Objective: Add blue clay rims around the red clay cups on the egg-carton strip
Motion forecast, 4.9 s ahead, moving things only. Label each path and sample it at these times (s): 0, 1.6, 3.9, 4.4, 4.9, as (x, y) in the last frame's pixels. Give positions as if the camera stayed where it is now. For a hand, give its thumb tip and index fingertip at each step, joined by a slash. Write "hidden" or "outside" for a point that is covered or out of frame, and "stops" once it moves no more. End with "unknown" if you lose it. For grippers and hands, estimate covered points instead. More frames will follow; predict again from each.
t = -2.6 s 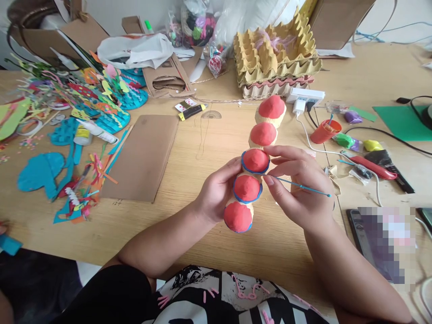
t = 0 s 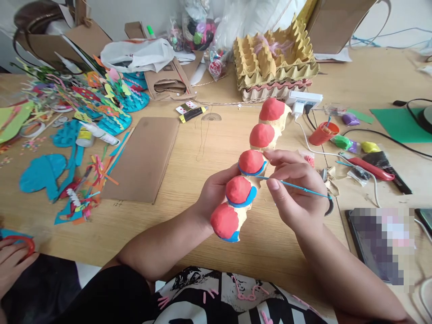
thin blue sculpting tool: (292, 184) (290, 178) (298, 175) stops
right hand: (267, 181)/(271, 183) (266, 172)/(271, 175) (274, 170)/(280, 173) (276, 168)/(282, 172) (277, 171)/(283, 174)

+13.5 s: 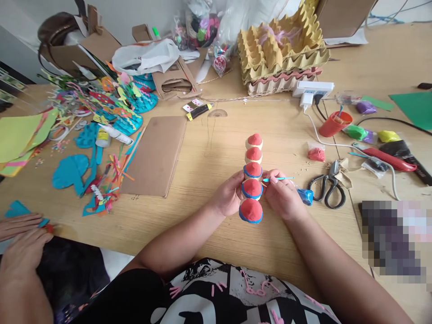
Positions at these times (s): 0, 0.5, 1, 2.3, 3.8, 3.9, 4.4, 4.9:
left hand: (246, 170)/(258, 173) (244, 171)/(257, 174) (248, 175)/(256, 175) (243, 174)/(256, 181) (245, 174)/(256, 181) (244, 172)/(256, 180) (245, 174)/(256, 183) (245, 175)/(255, 183)

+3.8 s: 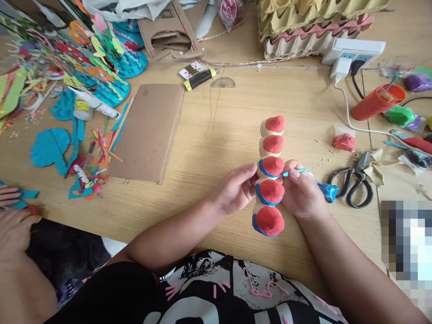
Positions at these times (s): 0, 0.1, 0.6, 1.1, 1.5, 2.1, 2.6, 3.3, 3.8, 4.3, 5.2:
egg-carton strip with red clay cups: (271, 167) (271, 167) (269, 170) (270, 171) (270, 175) (267, 175) (269, 167) (267, 161) (263, 162) stops
thin blue sculpting tool: (296, 172) (296, 172) (293, 173) (294, 173) (296, 173) (293, 176) (296, 172) (302, 170) (314, 176) (309, 182) (308, 183)
left hand: (257, 163)/(269, 173) (256, 161)/(270, 170) (257, 163)/(270, 174) (257, 165)/(269, 175) (257, 164)/(271, 175) (254, 162)/(264, 175) (254, 158)/(270, 168) (258, 163)/(266, 172) (252, 161)/(259, 169) stops
right hand: (291, 168)/(288, 173) (291, 168)/(288, 173) (289, 169)/(287, 175) (291, 170)/(288, 175) (290, 171)/(287, 176) (288, 173)/(285, 179) (289, 172)/(286, 176) (290, 169)/(289, 173) (283, 173)/(285, 172) (275, 180)/(281, 176) (274, 179)/(280, 177)

